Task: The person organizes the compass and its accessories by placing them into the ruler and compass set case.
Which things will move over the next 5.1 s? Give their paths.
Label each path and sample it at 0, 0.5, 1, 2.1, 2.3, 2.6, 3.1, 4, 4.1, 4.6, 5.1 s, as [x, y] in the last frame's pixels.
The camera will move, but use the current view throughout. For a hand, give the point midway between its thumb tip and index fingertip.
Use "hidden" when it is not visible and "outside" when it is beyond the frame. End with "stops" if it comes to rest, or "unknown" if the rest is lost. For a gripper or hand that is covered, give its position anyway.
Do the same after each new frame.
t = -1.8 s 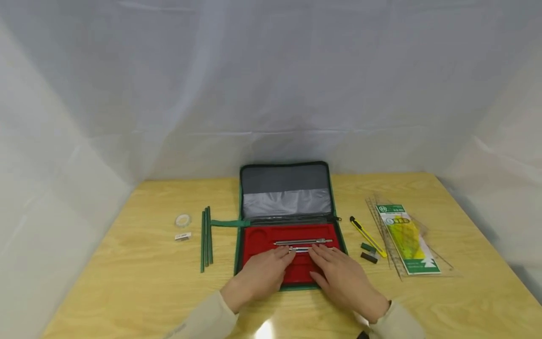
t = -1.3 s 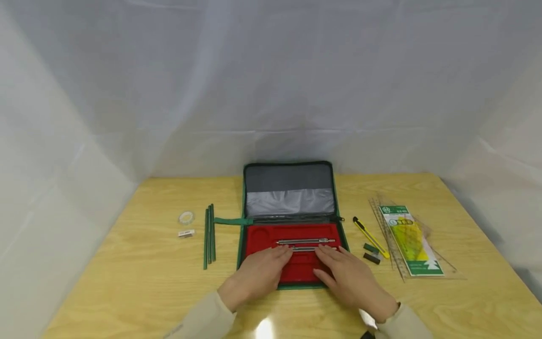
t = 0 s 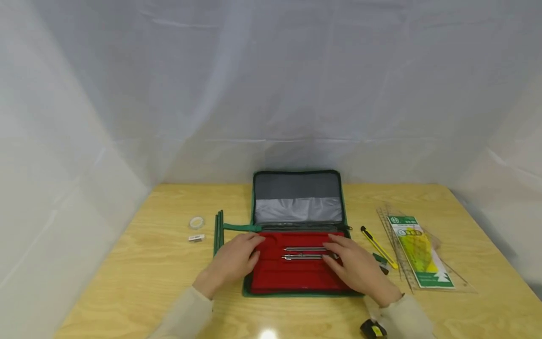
green pencil: [216, 241] [216, 241] [216, 241] [215, 241] [226, 229] [249, 230] [285, 248] [307, 275] [307, 275] [300, 272] [299, 272]
left hand: [256, 243] [229, 239] [209, 241] [210, 247] [218, 239] [236, 240] [264, 251] [286, 273] [286, 273] [277, 269] [271, 269]
right hand: [313, 249] [299, 245] [286, 243] [294, 249] [296, 249] [304, 248] [319, 241] [328, 253] [328, 254] [323, 270] [322, 272]

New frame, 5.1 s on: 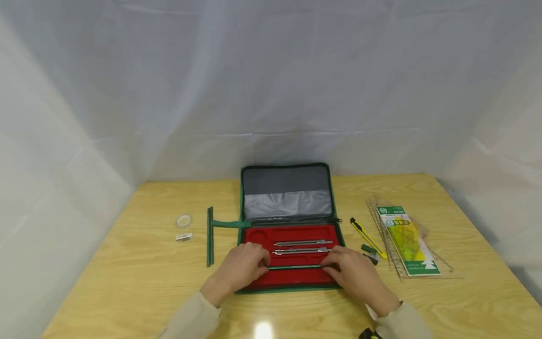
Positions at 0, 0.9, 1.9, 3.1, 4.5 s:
green pencil: [208, 237] [208, 237] [208, 237] [200, 234] [269, 233]
left hand: [261, 265] [247, 250] [215, 237] [199, 250] [246, 244]
right hand: [313, 266] [315, 250] [287, 237] [289, 240] [321, 232]

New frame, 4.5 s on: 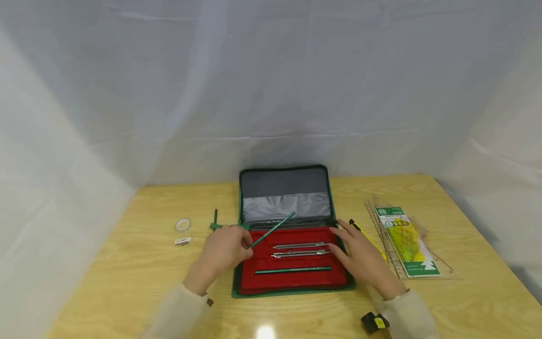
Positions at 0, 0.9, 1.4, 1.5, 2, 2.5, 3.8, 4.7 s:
green pencil: [265, 236] [294, 275] stops
left hand: [245, 247] [266, 274] [261, 272] [256, 271] [255, 273] [255, 272] [256, 260] [220, 242]
right hand: [320, 234] [321, 251] [320, 258] [319, 263] [315, 275] [314, 271] [313, 261] [291, 242]

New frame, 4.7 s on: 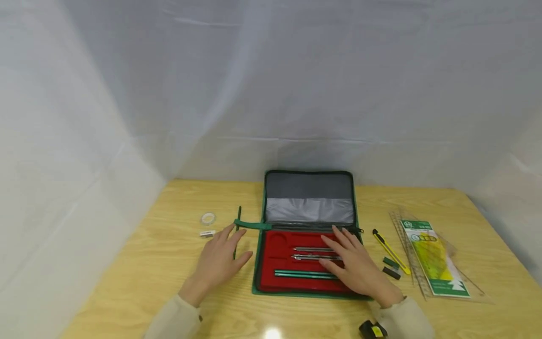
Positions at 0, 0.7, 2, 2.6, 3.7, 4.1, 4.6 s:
green pencil: [237, 234] [237, 234] [232, 217] [262, 223] [313, 275] [313, 280] [313, 282]
left hand: [243, 239] [230, 244] [222, 240] [243, 244] [282, 275] [283, 275] [275, 273]
right hand: [313, 245] [300, 246] [307, 245] [317, 245] [339, 256] [340, 279] [340, 279]

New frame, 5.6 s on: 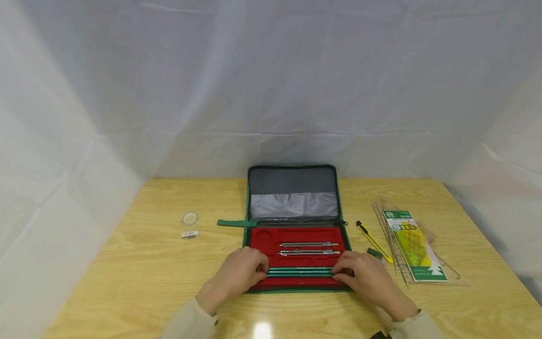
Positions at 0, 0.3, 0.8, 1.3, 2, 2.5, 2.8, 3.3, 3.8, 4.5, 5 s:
green pencil: [299, 276] [300, 276] [303, 279] [304, 279] [289, 286] stops
left hand: [259, 272] [258, 272] [258, 272] [258, 272] [260, 251] [242, 245] [232, 245] [213, 240] [195, 238] [187, 240] [189, 239]
right hand: [323, 273] [322, 273] [322, 273] [323, 273] [320, 253] [311, 247] [304, 246] [287, 246] [268, 248] [268, 251] [273, 251]

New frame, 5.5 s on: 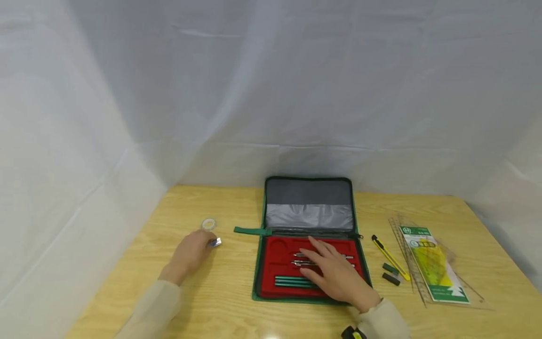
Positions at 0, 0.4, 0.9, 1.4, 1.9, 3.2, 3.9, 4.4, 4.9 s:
small white and blue eraser: [214, 243] [239, 242] [270, 258] [279, 266] stops
left hand: [211, 242] [234, 242] [264, 256] [272, 262] [273, 263] [264, 263] [263, 264] [262, 257] [241, 243]
right hand: [293, 258] [297, 257] [307, 258] [310, 260] [311, 263] [279, 265] [278, 266] [281, 261] [277, 250]

